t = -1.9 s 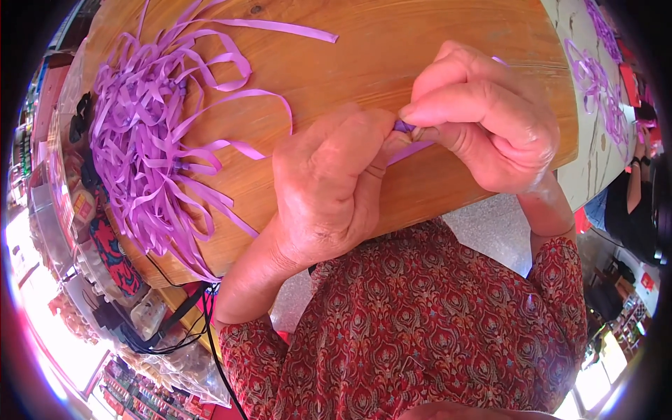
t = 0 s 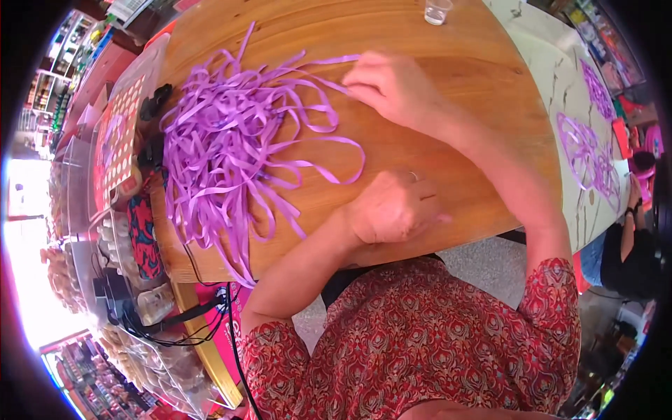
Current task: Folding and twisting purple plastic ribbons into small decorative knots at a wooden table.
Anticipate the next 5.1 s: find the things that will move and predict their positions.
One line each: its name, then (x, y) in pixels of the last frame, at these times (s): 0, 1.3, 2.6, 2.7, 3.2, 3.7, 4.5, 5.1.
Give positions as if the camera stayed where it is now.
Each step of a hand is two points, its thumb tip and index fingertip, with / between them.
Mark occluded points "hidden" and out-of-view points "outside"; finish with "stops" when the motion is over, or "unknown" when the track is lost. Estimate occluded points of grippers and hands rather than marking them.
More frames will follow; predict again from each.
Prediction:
purple ribbon with beads: (328, 84) (426, 120) (413, 133) (414, 135) (418, 138) (422, 145) (418, 143) (432, 141)
left hand: (439, 215)/(423, 209) (423, 131)/(408, 87) (440, 130)/(438, 127) (440, 132)/(439, 130) (445, 136)/(441, 135) (460, 144)/(460, 139) (445, 142)/(447, 135) (442, 145)/(446, 140)
right hand: (356, 89)/(356, 82) (501, 95)/(490, 80) (485, 133)/(484, 112) (476, 140)/(477, 115) (466, 149)/(462, 129) (477, 162)/(470, 158) (458, 143)/(451, 125) (456, 148)/(451, 132)

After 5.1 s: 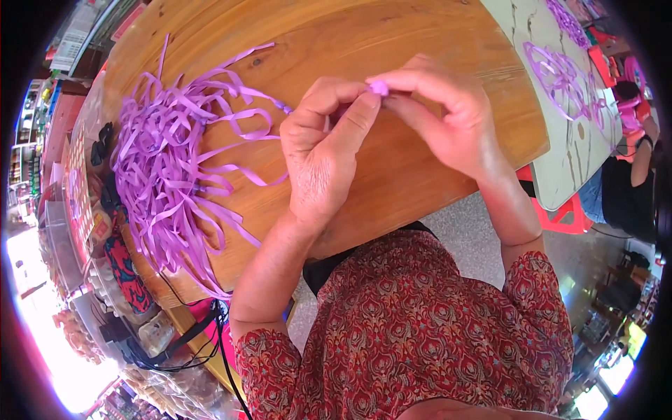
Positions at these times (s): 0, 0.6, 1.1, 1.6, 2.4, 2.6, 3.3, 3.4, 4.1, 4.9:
purple ribbon with beads: (357, 101) (368, 133) (362, 107) (362, 104) (364, 104) (365, 102) (383, 106) stops
left hand: (371, 103)/(374, 96) (362, 115)/(362, 108) (362, 94)/(358, 91) (364, 95)/(361, 89) (350, 96)/(358, 86) (351, 96)/(357, 84) (371, 106)/(376, 98) (370, 105)/(375, 96) stops
right hand: (392, 103)/(379, 84) (395, 119)/(379, 102) (395, 101)/(396, 81) (387, 95)/(388, 81) (381, 91)/(375, 81) (384, 93)/(381, 80) (405, 92)/(408, 84) (405, 89)/(408, 78) (392, 99)/(382, 84) (404, 91)/(390, 92)

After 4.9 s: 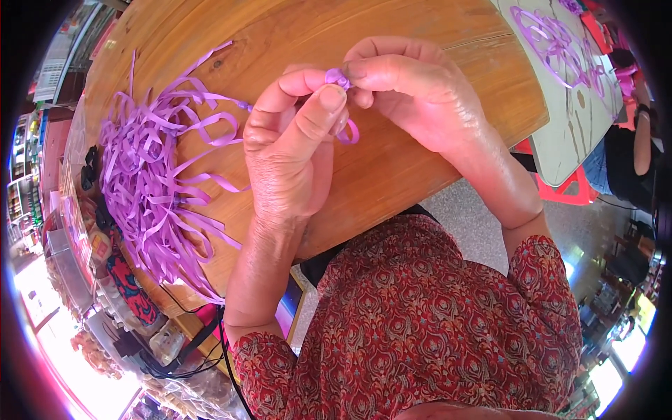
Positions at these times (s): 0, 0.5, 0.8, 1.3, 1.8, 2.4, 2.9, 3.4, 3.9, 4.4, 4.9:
purple ribbon with beads: (338, 90) (324, 90) (329, 94) (345, 93) (334, 91) (336, 105) (334, 87) (305, 130) (371, 91) (324, 84) (333, 62)
left hand: (330, 93)/(329, 78) (305, 89)/(313, 74) (314, 96)/(316, 80) (345, 99)/(341, 81) (340, 94)/(336, 80) (354, 103)/(352, 100) (315, 97)/(316, 94) (117, 148)/(144, 108) (96, 150)/(115, 140) (428, 68)/(416, 35) (319, 69)/(308, 41)
right hand: (365, 70)/(351, 74) (348, 91)/(338, 71) (350, 96)/(341, 77) (367, 79)/(360, 66) (370, 71)/(359, 54) (381, 102)/(378, 77) (372, 107)/(360, 58) (367, 156)/(354, 139) (490, 62)/(476, 59) (436, 44)/(418, 15) (425, 84)/(412, 62)

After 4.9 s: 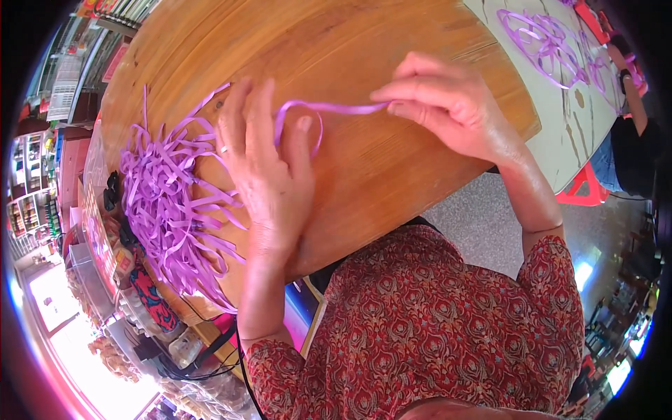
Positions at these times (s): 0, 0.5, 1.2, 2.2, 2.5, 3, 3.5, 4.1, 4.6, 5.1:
purple ribbon with beads: (310, 106) (314, 128) (323, 127) (330, 119) (329, 133) (333, 129) (322, 121) (328, 127) stops
left hand: (300, 112)/(286, 89) (351, 126)/(353, 116) (361, 132)/(358, 117) (355, 123)/(355, 110) (364, 124)/(360, 108) (368, 127)/(364, 113) (351, 128)/(358, 120) (355, 125)/(358, 116) (353, 119)/(352, 115) (350, 128)/(349, 114)
right hand: (397, 115)/(380, 97) (407, 111)/(395, 87) (412, 117)/(399, 94) (418, 142)/(405, 140) (393, 119)/(370, 98) (388, 122)/(375, 102) (383, 130)/(362, 113) (383, 122)/(367, 104) (374, 127)/(376, 111) (373, 117)/(369, 118)

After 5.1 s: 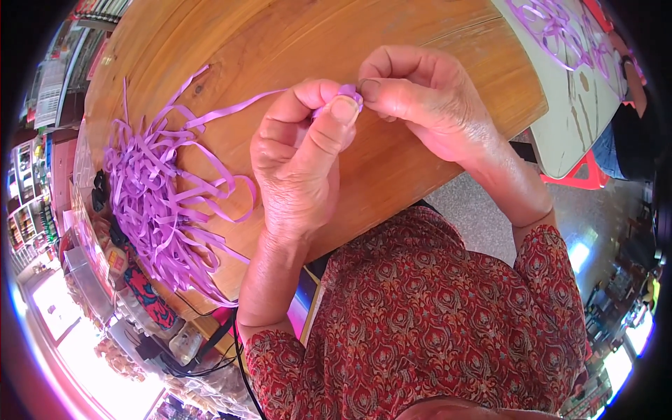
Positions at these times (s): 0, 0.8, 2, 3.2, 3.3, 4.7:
purple ribbon with beads: (318, 108) (310, 95) (311, 94) (284, 125) (290, 133) (309, 87)
left hand: (341, 107)/(340, 91) (336, 103)/(346, 88) (359, 114)/(357, 104) (268, 151)/(268, 138) (279, 154)/(283, 140) (139, 230)/(133, 222)
right hand: (367, 93)/(363, 95) (376, 96)/(375, 88) (388, 130)/(373, 96) (472, 14)/outside (413, 69)/(390, 5) (571, 36)/(566, 27)

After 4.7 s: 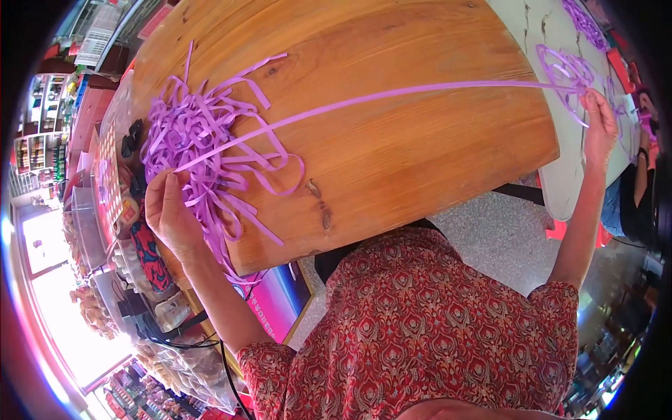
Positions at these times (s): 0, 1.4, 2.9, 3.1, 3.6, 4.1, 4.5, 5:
purple ribbon with beads: (378, 96) (338, 158) (372, 176) (363, 172) (384, 122) (371, 109) (339, 98) (366, 110)
left hand: (171, 180)/(169, 171) (300, 128)/(319, 122) (337, 122)/(344, 98) (311, 108)/(320, 96) (267, 103)/(283, 96) (254, 102)/(265, 90) (140, 134)/(156, 118) (344, 123)/(340, 106)
right hand: (590, 95)/(587, 86) (361, 102)/(343, 79) (353, 106)/(350, 84) (370, 114)/(368, 98) (354, 191)/(353, 149) (411, 114)/(405, 87) (557, 57)/(542, 26) (403, 111)/(367, 61)

